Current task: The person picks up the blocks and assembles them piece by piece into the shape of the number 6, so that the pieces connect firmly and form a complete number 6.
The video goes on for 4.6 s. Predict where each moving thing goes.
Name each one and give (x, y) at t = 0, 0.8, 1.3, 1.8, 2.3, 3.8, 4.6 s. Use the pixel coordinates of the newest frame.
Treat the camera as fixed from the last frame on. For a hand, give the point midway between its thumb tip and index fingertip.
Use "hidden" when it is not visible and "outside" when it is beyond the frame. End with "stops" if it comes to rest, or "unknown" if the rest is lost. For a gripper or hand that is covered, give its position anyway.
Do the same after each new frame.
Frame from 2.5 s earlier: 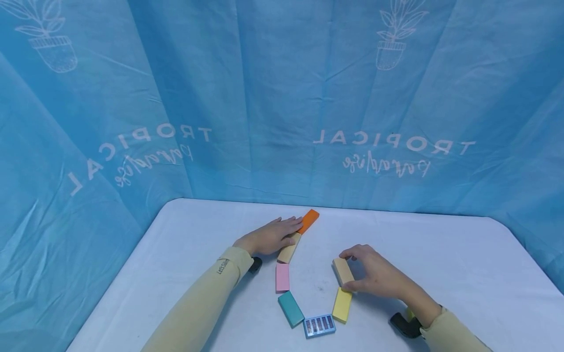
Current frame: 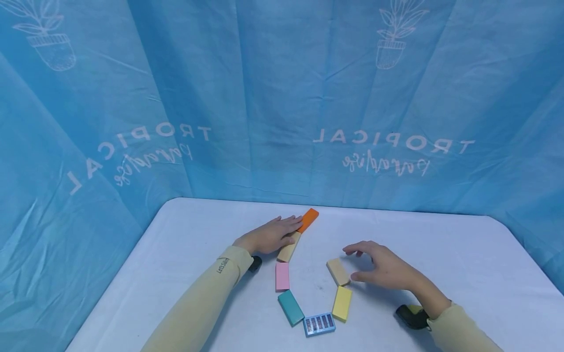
yellow block: (415, 310) (415, 310) (415, 310) (415, 310) (415, 310) (422, 310) (405, 292)
right hand: (339, 261) (368, 260) (384, 271) (395, 284) (406, 294) (410, 310) (393, 290)

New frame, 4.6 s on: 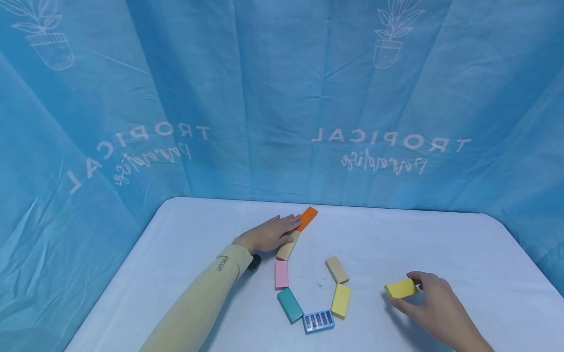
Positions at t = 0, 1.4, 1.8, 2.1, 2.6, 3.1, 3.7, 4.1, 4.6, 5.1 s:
yellow block: (402, 288) (352, 265) (337, 262) (327, 262) (312, 261) (305, 260) stops
right hand: (390, 288) (342, 267) (329, 263) (318, 262) (305, 260) (298, 260) (295, 263) (295, 263) (295, 266) (307, 251)

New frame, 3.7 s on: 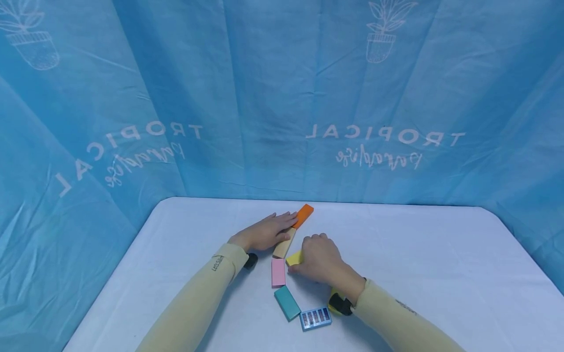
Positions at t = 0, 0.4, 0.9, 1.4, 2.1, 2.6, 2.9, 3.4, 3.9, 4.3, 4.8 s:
right hand: (292, 261) (291, 261) (291, 264) (303, 249) (325, 256) (327, 263) (327, 264) (328, 264) (323, 261) (318, 260) (317, 262)

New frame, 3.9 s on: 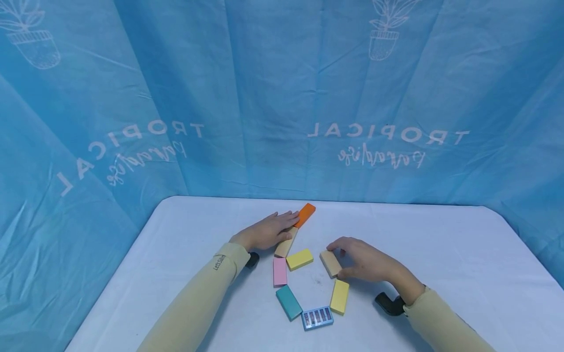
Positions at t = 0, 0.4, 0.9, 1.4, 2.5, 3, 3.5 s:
right hand: (325, 260) (320, 260) (319, 261) (319, 261) (330, 294) stops

